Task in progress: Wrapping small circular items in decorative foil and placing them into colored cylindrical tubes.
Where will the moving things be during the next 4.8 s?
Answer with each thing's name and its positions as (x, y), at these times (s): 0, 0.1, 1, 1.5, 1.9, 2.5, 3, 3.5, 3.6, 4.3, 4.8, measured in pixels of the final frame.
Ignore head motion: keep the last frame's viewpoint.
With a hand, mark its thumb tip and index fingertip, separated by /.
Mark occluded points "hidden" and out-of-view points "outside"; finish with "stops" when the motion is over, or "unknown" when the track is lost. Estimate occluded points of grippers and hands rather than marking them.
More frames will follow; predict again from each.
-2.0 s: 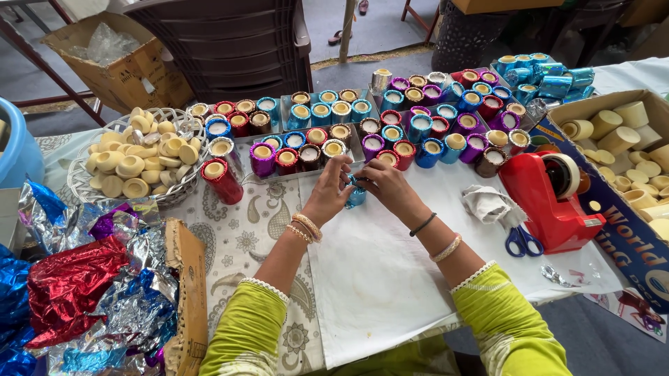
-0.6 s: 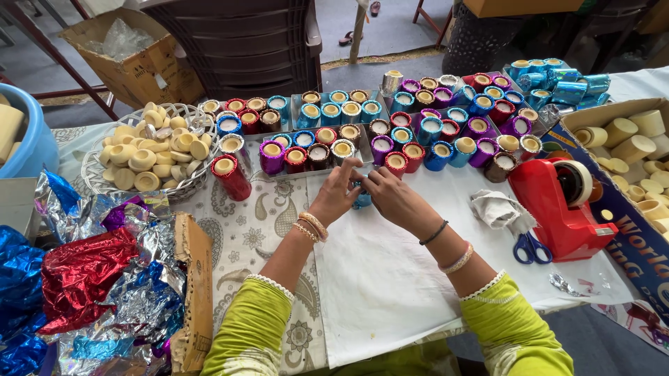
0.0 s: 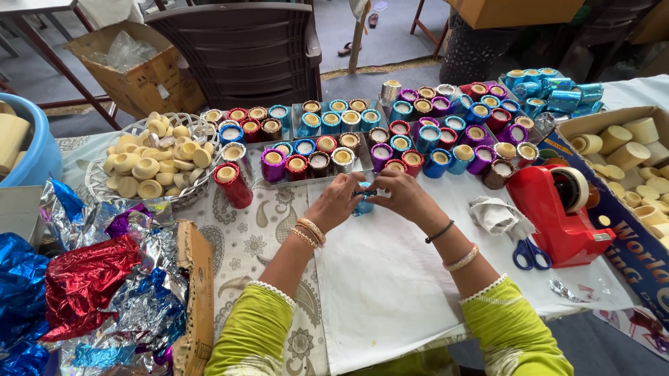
piece of clear adhesive tape: hidden hidden hidden hidden hidden (595, 210) (601, 240) (544, 254) (513, 233) (361, 181) (360, 183)
right hand: (367, 200)/(369, 189) (367, 204)/(369, 191) (377, 183)/(379, 179) (504, 180)/(506, 174) (607, 220)/(612, 225) (607, 219)/(609, 221) (606, 242)/(613, 243) (550, 256)/(551, 253) (516, 239)/(516, 233) (360, 183)/(362, 181) (360, 185)/(363, 182)

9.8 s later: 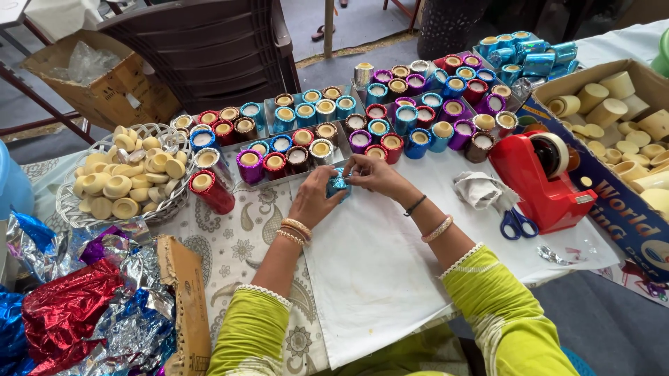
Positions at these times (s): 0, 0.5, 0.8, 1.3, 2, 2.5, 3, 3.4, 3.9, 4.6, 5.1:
light blue foil-wrapped cylinder: (338, 183) (333, 175) (327, 164) (335, 178) (339, 184) stops
left hand: (346, 193)/(336, 171) (336, 182)/(320, 158) (318, 174)/(311, 155) (335, 193)/(327, 161) (334, 183)/(330, 172) (334, 184)/(332, 175) (336, 183)/(332, 175) (337, 182)/(331, 173) (333, 174)/(331, 169) (339, 193)/(338, 185) (336, 194)/(336, 187)
right hand: (345, 181)/(346, 176) (352, 158)/(350, 162) (337, 181)/(339, 148) (343, 188)/(334, 163) (350, 186)/(339, 174) (347, 191)/(341, 176) (344, 189)/(347, 178) (340, 186)/(342, 177) (338, 186)/(343, 180) (338, 181)/(343, 174) (350, 153)/(352, 165)

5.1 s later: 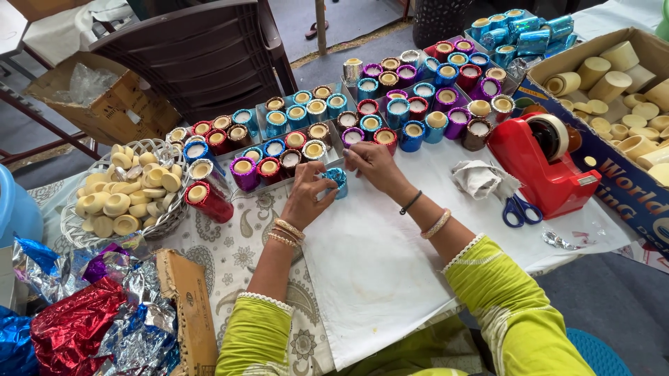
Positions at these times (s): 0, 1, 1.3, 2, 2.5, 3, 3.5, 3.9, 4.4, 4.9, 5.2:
right hand: (346, 151)/(349, 163) (338, 177)/(336, 164) (339, 176)/(328, 168) (341, 178)/(338, 173) (341, 165)/(338, 163) (341, 172)/(339, 167) (343, 179)/(343, 170) (344, 192)/(336, 181) (344, 188)/(338, 175) stops

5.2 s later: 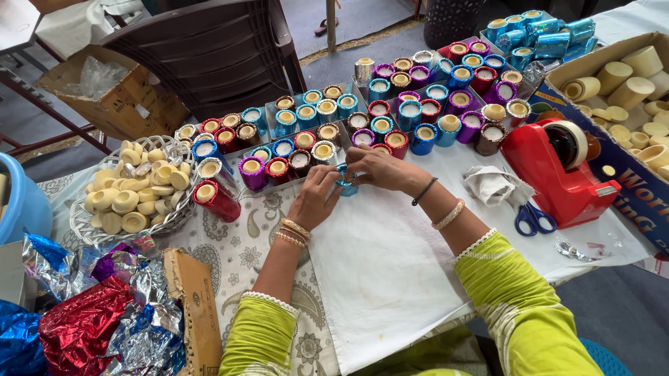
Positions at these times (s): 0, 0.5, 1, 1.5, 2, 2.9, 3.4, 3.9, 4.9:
right hand: (351, 188)/(347, 180) (351, 188)/(349, 178) (352, 188)/(350, 176) (353, 189)/(352, 178) (355, 187)/(348, 170) (345, 168)/(342, 164) (349, 171)/(345, 163) (350, 172)/(345, 169) (540, 196)/(540, 188)

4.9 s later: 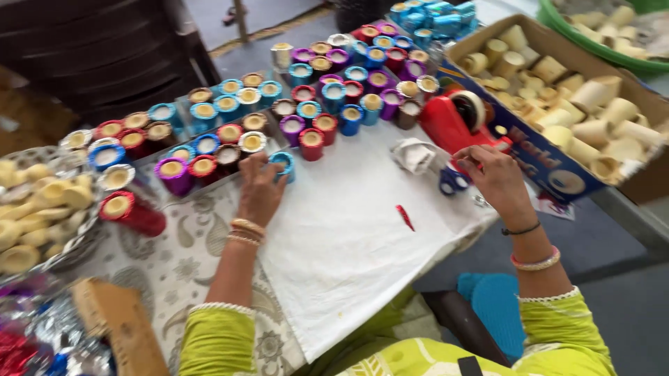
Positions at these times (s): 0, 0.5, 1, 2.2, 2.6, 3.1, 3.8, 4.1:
right hand: (460, 163)/(459, 157) (467, 165)/(473, 165) (510, 169)/(509, 167) (525, 188)/(520, 184) (504, 197)/(502, 187) (517, 184)/(519, 183) (547, 169)/(544, 168) (525, 188)/(524, 184)

